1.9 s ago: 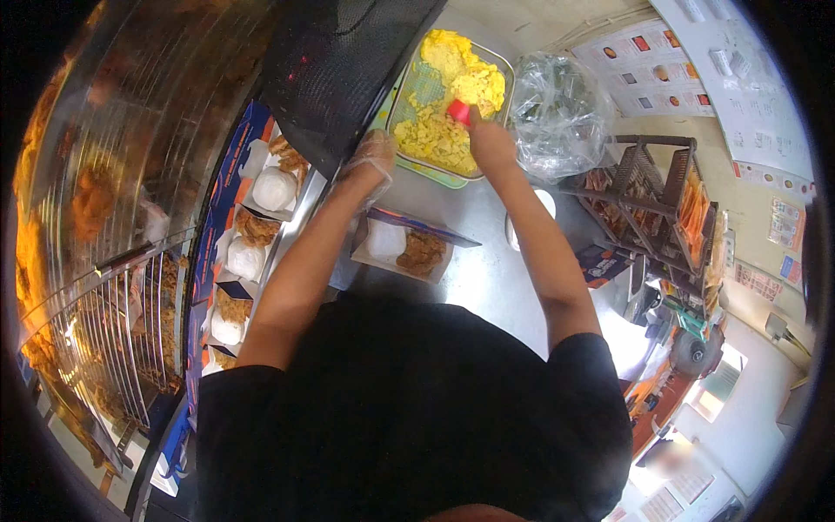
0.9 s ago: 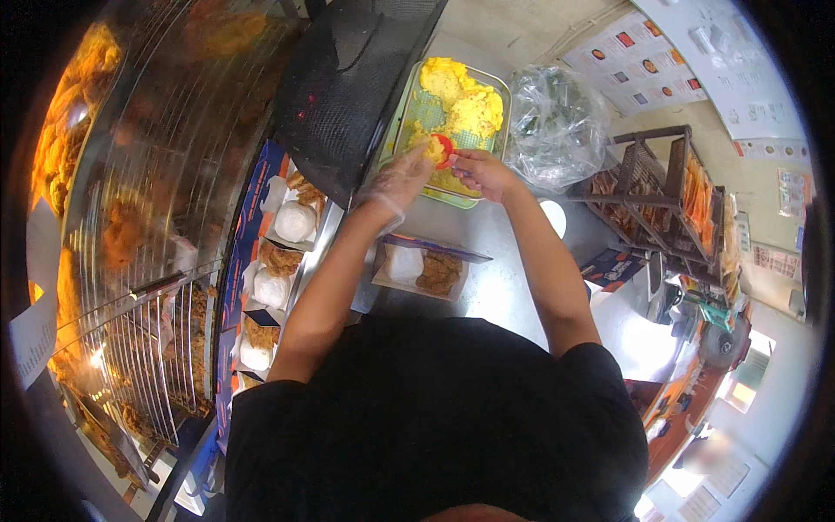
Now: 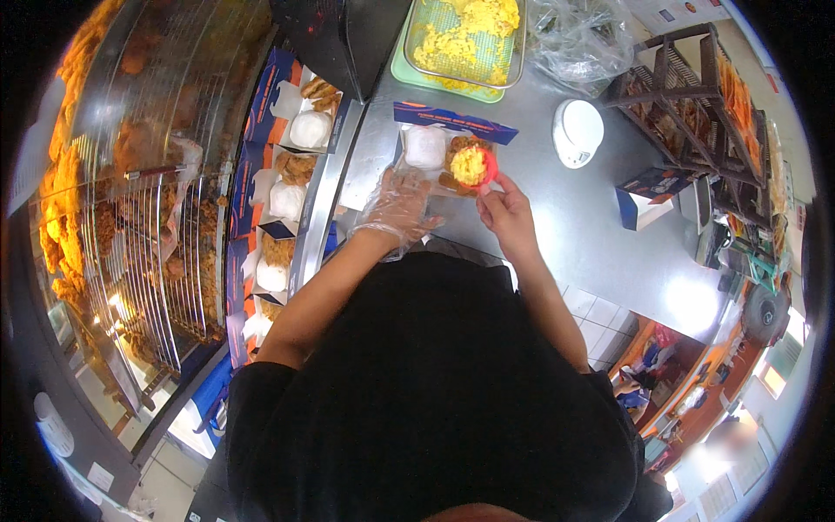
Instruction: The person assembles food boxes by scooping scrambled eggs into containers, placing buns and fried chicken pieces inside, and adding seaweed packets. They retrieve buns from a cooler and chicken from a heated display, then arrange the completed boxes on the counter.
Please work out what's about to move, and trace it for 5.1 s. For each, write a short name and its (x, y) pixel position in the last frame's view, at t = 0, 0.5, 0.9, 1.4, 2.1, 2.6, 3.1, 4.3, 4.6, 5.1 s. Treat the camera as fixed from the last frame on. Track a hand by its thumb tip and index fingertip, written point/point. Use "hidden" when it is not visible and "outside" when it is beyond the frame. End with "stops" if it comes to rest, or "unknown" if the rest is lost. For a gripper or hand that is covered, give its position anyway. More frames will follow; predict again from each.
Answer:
red plastic scoop: (474, 166) (473, 170) (515, 10) (470, 28) (446, 69) (485, 56) (459, 45) (490, 16) (501, 23) (489, 13)
left hand: (438, 216)/(425, 185) (421, 200)/(419, 177) (429, 67)/(419, 55) (423, 78)/(412, 78) (425, 72)/(418, 76) (416, 100)/(412, 91) (338, 207)/(310, 192) (381, 152)/(378, 129) (426, 87)/(429, 98) (430, 84)/(433, 101)
right hand: (483, 186)/(481, 171) (480, 195)/(484, 176) (527, 29)/(532, 7) (486, 49)/(481, 28) (451, 79)/(451, 65) (496, 62)/(494, 68) (491, 53)/(499, 63) (495, 52)/(496, 38) (514, 44)/(513, 24) (499, 42)/(495, 19)

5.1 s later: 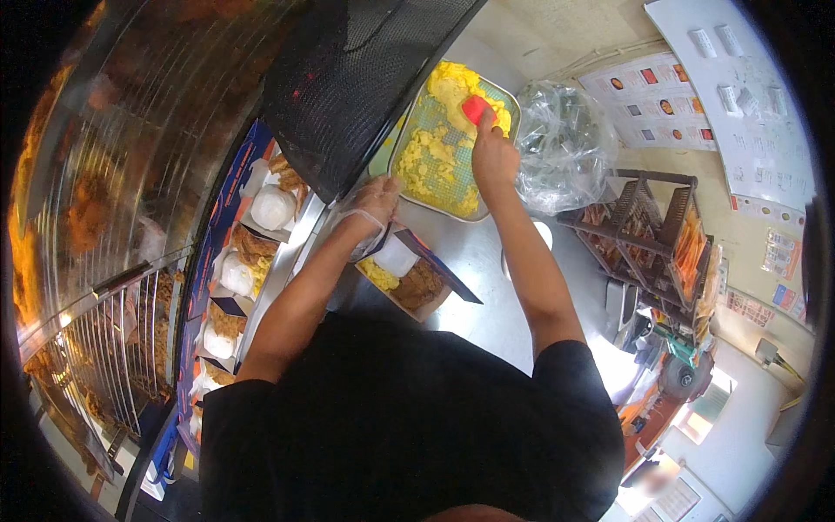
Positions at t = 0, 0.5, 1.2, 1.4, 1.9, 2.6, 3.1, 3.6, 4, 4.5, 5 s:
red plastic scoop: (478, 111) (418, 175) (414, 181) (420, 174) (467, 152) (298, 192) (305, 175) (296, 159) (294, 158) (330, 212) (481, 105)
left hand: (399, 179)/(397, 194) (403, 177)/(399, 194) (398, 173)/(393, 184) (407, 175)/(392, 183) (359, 228)/(352, 222) (325, 241)/(308, 209) (315, 244)/(299, 218) (313, 248)/(295, 214) (308, 222)/(290, 196) (307, 222)/(295, 192) (393, 202)/(397, 205)
right hand: (477, 144)/(482, 118) (429, 189)/(432, 168) (431, 192)/(432, 170) (430, 183)/(428, 171) (482, 166)/(476, 166) (305, 207)/(309, 198) (310, 192)/(317, 180) (299, 179)/(311, 154) (299, 177)/(307, 155) (342, 239)/(341, 225) (492, 131)/(497, 108)

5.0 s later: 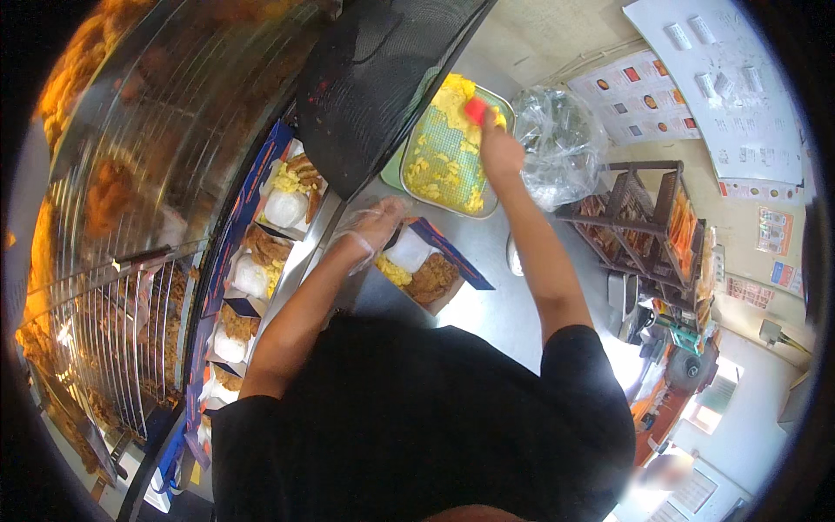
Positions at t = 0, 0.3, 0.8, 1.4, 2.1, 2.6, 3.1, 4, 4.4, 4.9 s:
red plastic scoop: (476, 111) (468, 104) (440, 131) (446, 141) (428, 181) (462, 147) (423, 171) (327, 256) (239, 309) (247, 305)
left hand: (401, 204)/(403, 209) (403, 186)/(400, 205) (403, 184)/(404, 203) (408, 186)/(406, 198) (412, 177)/(401, 191) (397, 191)/(394, 203) (409, 174)/(396, 185) (286, 314)/(260, 305) (283, 348)/(258, 343) (273, 352)/(255, 347)
right hand: (488, 135)/(491, 112) (475, 134)/(476, 112) (458, 147)/(461, 126) (452, 155)/(466, 144) (443, 186)/(436, 184) (475, 155)/(470, 152) (430, 180)/(432, 176) (362, 263)/(358, 268) (254, 312)/(250, 305) (264, 320)/(255, 302)

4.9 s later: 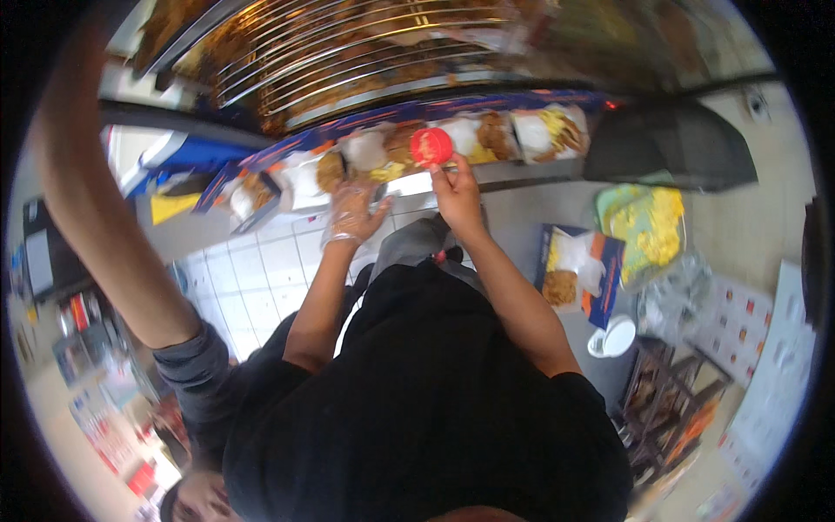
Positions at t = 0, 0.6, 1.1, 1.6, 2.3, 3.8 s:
red plastic scoop: (432, 147) (697, 245) (667, 215) (645, 205) (606, 225) (626, 219)
left hand: (387, 201)/(374, 183) (568, 202)/(559, 196) (598, 216)/(580, 218) (607, 224)/(592, 217) (599, 217)/(583, 213) (597, 221)/(590, 221)
right hand: (431, 171)/(438, 154) (685, 257)/(697, 255) (654, 228)/(665, 223) (646, 226)/(659, 217) (606, 241)/(617, 230) (620, 232)/(630, 224)

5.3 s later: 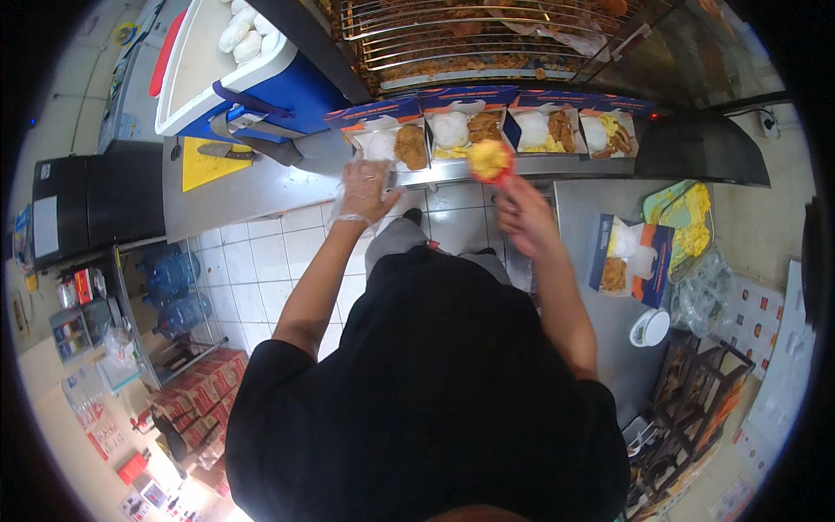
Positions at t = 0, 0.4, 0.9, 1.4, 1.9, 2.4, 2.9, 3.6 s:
red plastic scoop: (491, 161) (426, 147) (407, 154) (526, 194) (666, 235) (685, 219) stops
meal box with fried chicken and rice: (626, 258) (626, 258) (626, 258) (626, 258) (626, 258) (626, 258) (627, 257) (598, 378)
meal box with fried chicken and rice: (390, 145) (390, 145) (390, 145) (390, 145) (390, 145) (390, 145) (372, 139) (351, 151)
left hand: (399, 192)/(387, 166) (399, 200)/(391, 170) (386, 196)/(380, 161) (345, 164)/(344, 147) (302, 155)/(295, 160) (303, 180)/(307, 183) (334, 130)/(319, 135) (365, 140)/(353, 132)
right hand: (510, 178)/(503, 180) (427, 156)/(428, 154) (403, 177)/(417, 156) (519, 216)/(524, 212) (664, 269)/(662, 265) (659, 311)/(660, 315) (610, 286)/(604, 291) (581, 390)/(576, 389)

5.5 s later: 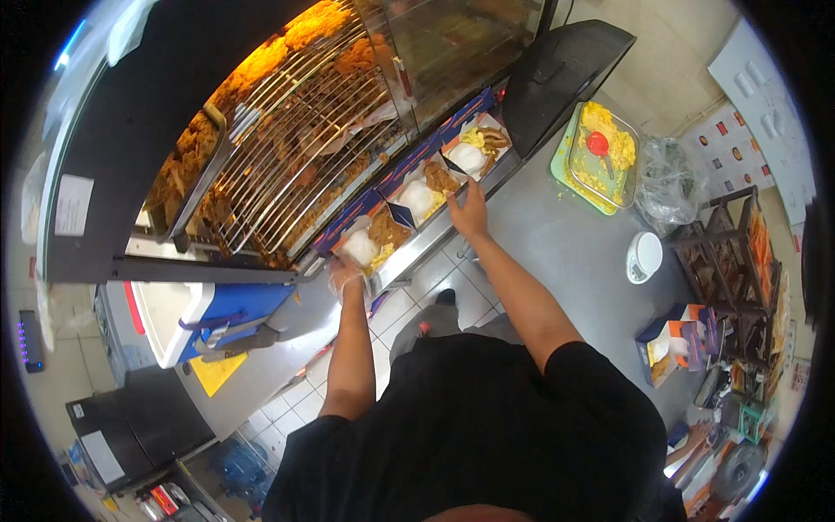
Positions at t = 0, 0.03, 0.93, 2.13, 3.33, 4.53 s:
meal box with chicken strips and rice: (476, 146) (476, 146) (476, 146) (476, 146) (476, 146) (411, 166)
meal box with fried chicken and rice: (425, 191) (425, 188) (397, 207) (621, 310) (681, 320) (681, 320)
meal box with fried chicken and rice: (370, 240) (371, 238) (326, 297) (565, 215) (650, 344) (665, 347)
left hand: (347, 250)/(338, 257) (348, 251)/(340, 257) (295, 315)/(297, 312) (519, 178)/(519, 161) (616, 309)/(606, 307) (404, 163)/(395, 165)
right hand: (449, 191)/(471, 173) (449, 192)/(471, 174) (427, 191)/(443, 185) (626, 325)/(627, 323) (638, 396)/(637, 393) (574, 285)/(573, 281)

